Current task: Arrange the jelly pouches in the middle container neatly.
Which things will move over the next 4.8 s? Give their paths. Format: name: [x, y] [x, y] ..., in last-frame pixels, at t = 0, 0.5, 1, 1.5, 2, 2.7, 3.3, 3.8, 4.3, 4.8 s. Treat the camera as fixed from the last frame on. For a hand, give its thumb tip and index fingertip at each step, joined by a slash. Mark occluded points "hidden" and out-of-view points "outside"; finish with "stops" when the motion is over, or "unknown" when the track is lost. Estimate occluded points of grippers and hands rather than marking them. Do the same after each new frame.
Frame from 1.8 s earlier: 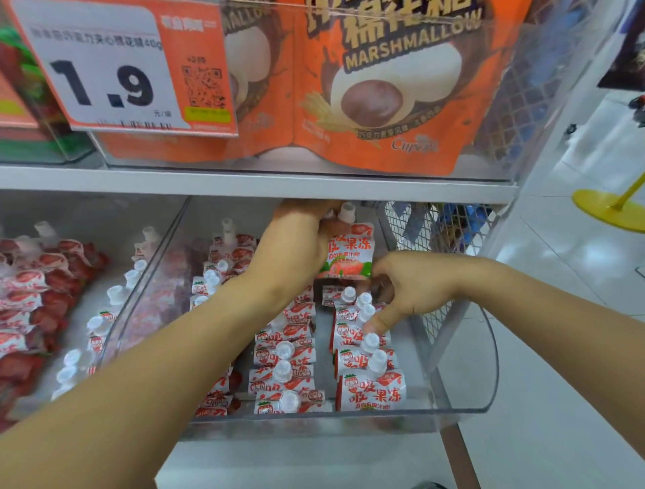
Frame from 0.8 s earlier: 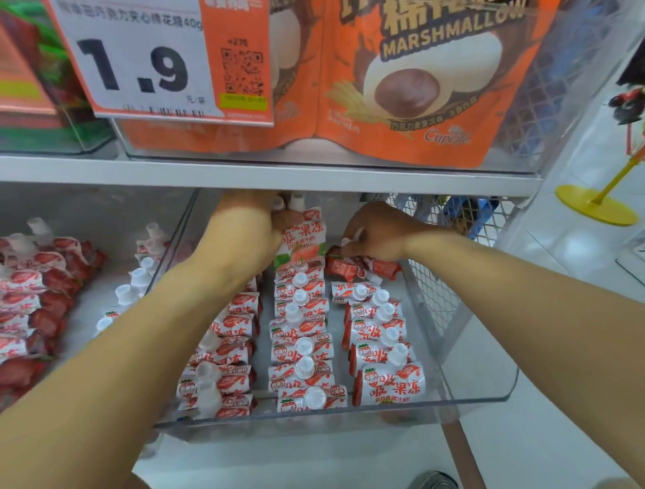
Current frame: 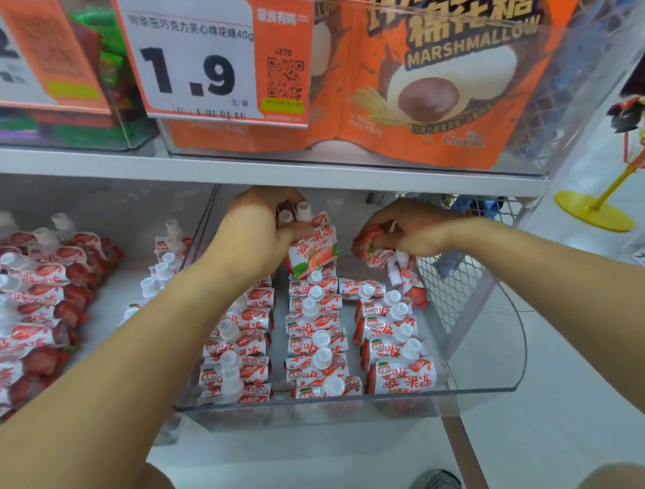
red and white jelly pouch: [374, 247] [358, 268] [353, 261] [350, 255] [356, 269] [356, 266] [356, 266] [360, 266] hidden hidden
red and white jelly pouch: [409, 284] [409, 284] [409, 284] [409, 284] [409, 284] [399, 245] [356, 278] [360, 281] [366, 293] [381, 286]
left hand: [310, 224]/[305, 216] [317, 218]/[317, 211] [317, 219]/[314, 210] stops
right hand: [370, 239]/[358, 237] [350, 288]/[352, 268] [349, 280]/[347, 261] [335, 263]/[337, 249] [374, 270]/[363, 270] [405, 243]/[399, 239] [340, 312]/[344, 267] [359, 299]/[366, 288] [332, 290]/[346, 293] [367, 286]/[375, 284]

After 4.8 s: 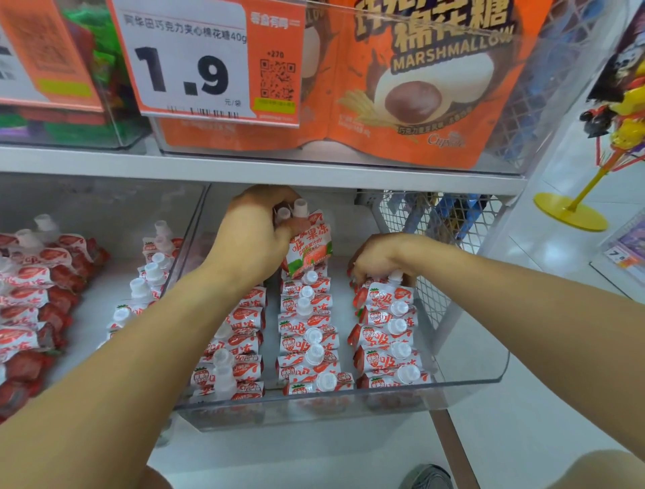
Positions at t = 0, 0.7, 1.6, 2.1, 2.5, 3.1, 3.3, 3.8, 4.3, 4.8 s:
red and white jelly pouch: [308, 245] [372, 231] [356, 247] stops
red and white jelly pouch: [286, 228] hidden hidden hidden [359, 243] stops
red and white jelly pouch: hidden hidden hidden hidden hidden [372, 274] [372, 274] [372, 274] [405, 273] [411, 275]
red and white jelly pouch: [371, 282] [366, 273] [377, 279] [378, 277] [388, 276] [379, 287] [384, 285] [392, 284] [407, 283] [410, 282]
row of red and white jelly pouches: [386, 341] [386, 341] [386, 341] [386, 341] [386, 341] [392, 337] [414, 337] [429, 335] stops
left hand: [303, 214]/[300, 208] [371, 207]/[376, 199] [362, 232]/[366, 225] [366, 242]/[369, 232] [379, 268]/[360, 245] [393, 316]/[407, 326] [401, 307]/[416, 317] [413, 298]/[422, 313] [387, 272]/[390, 266] [395, 270]/[399, 279]
right hand: [357, 284]/[364, 283] [358, 279]/[368, 275] [362, 272]/[372, 271] [359, 272]/[358, 272] [359, 260]/[366, 274] [379, 270]/[370, 288] [389, 282]/[377, 302] [463, 278]/[467, 256] [470, 308]/[463, 267] [466, 306]/[470, 269]

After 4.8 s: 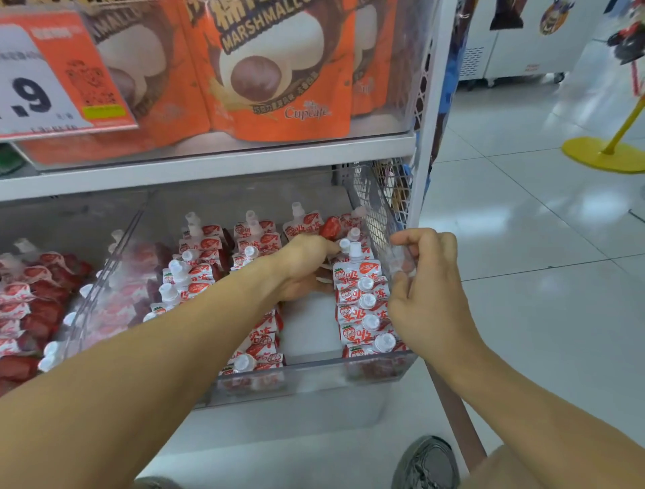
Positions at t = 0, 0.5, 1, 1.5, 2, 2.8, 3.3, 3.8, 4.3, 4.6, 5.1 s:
red and white jelly pouch: [345, 226] [350, 222] [350, 228] [349, 231] [346, 234] [343, 248] [344, 232] stops
red and white jelly pouch: [302, 224] [302, 224] [302, 224] [302, 224] [302, 224] [302, 224] [307, 232] [335, 198] [346, 218] [340, 219] [334, 227]
left hand: [342, 249]/[351, 257] [354, 201]/[329, 226] [344, 227]/[352, 242] [345, 239]/[333, 252] [362, 216]/[347, 230] [369, 228]/[360, 237] [298, 219]/[305, 203] [328, 186]/[322, 168] [351, 199]/[333, 218] [349, 227]/[343, 254] [361, 272]/[332, 250]
right hand: [400, 277]/[390, 239] [402, 274]/[391, 239] [401, 277]/[390, 238] [394, 277]/[391, 241] [390, 275]/[393, 242] [385, 275]/[392, 243] [381, 278]/[392, 244] [379, 277]/[391, 243] [375, 275]/[392, 243] [381, 261]/[382, 222] [333, 227]/[330, 206]

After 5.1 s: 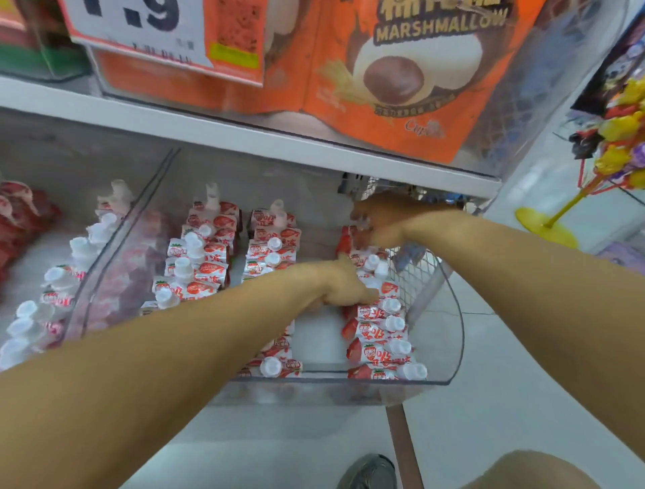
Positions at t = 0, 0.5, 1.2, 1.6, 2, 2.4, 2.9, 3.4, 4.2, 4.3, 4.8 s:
clear plastic bin: [272, 284] [272, 284] [272, 284] [272, 284] [272, 284] [281, 288] [280, 283] [278, 282] [285, 280] [284, 280] [277, 284]
row of red and white jelly pouches: [378, 323] [380, 327] [379, 329] [381, 330] [386, 332] [405, 324] [390, 320] [375, 317] [370, 317] [369, 316] [385, 327]
left hand: [379, 291]/[345, 260] [373, 293]/[367, 276] [387, 303]/[383, 293] [385, 296]/[365, 293] [378, 307]/[377, 297] [415, 344]/[423, 338] [406, 280]/[374, 271] [405, 287]/[373, 262] [391, 274]/[377, 263] [386, 270]/[381, 266] [401, 309]/[392, 303]
right hand: [355, 238]/[351, 216] [342, 245]/[366, 245] [367, 237]/[373, 238] [393, 244]/[388, 241] [428, 332]/[419, 335] [425, 327]/[453, 362] [422, 317]/[447, 348] [421, 313]/[437, 345] [426, 314]/[452, 345] [424, 313]/[448, 345] [422, 321]/[443, 345]

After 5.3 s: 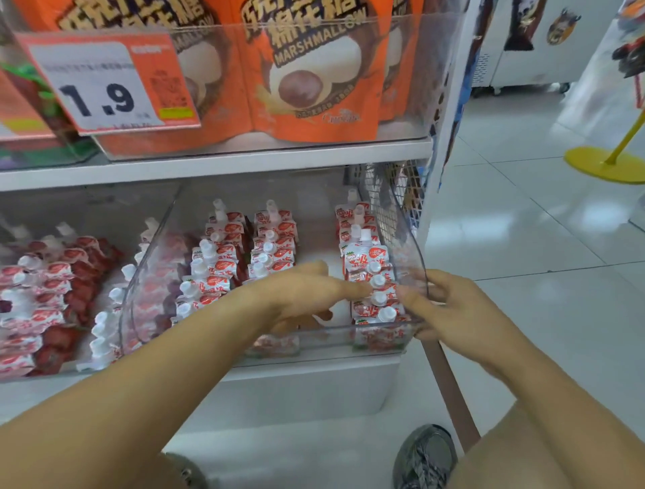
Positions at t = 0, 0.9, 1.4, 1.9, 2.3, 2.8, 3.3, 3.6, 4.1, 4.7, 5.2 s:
row of red and white jelly pouches: [272, 257] [269, 271] [272, 271] [273, 269] [278, 270] [289, 271] [288, 272] [290, 277] [292, 278] stops
left hand: [383, 291]/[347, 288] [274, 331]/[259, 302] [289, 357]/[275, 296] [279, 325]/[285, 288] [282, 272]/[291, 282] [281, 261]/[289, 263] [284, 259]/[289, 270] [301, 248]/[288, 242] [285, 223]/[293, 231] [268, 213]/[289, 220] [276, 207]/[295, 221]
right hand: [390, 286]/[392, 281] [240, 304]/[254, 281] [272, 342]/[260, 307] [283, 319]/[285, 276] [276, 315]/[267, 296] [263, 312]/[279, 264] [278, 307]/[280, 258] [280, 284]/[284, 248] [259, 276]/[278, 254] [297, 258]/[278, 246] [283, 252]/[277, 247]

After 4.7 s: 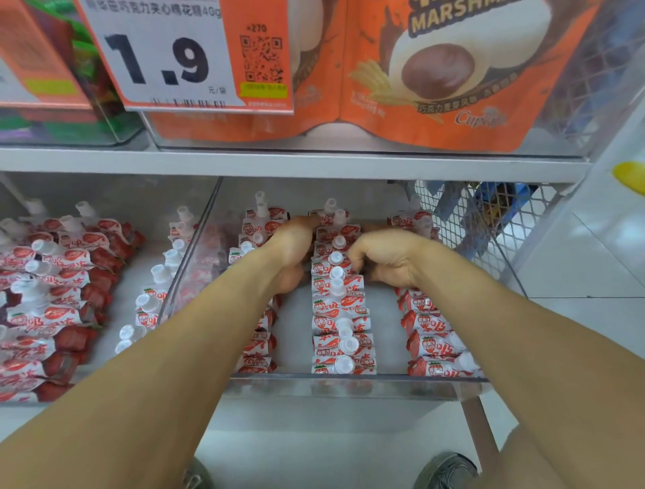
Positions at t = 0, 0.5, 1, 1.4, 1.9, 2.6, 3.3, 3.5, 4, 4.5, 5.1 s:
row of red and white jelly pouches: [339, 292] [338, 291] [339, 293] [339, 293] [340, 295] [340, 297] [339, 294] [340, 293] [341, 292] [335, 267] [335, 267]
left hand: [320, 216]/[344, 227] [331, 211]/[350, 228] [326, 202]/[353, 229] [320, 216]/[333, 236] [334, 234]/[337, 251] [322, 222]/[325, 227] [325, 231]/[339, 230] [331, 229]/[342, 228] [341, 239]/[346, 255] [199, 304]/[182, 321] [185, 314]/[152, 347]
right hand: [351, 274]/[328, 256] [342, 269]/[327, 257] [343, 261]/[345, 257] [349, 234]/[342, 242] [353, 234]/[351, 242] [346, 218]/[349, 234] [351, 227]/[337, 236] [339, 231]/[328, 242] [346, 241]/[339, 258] [222, 297]/[241, 293] [234, 238]/[237, 248]

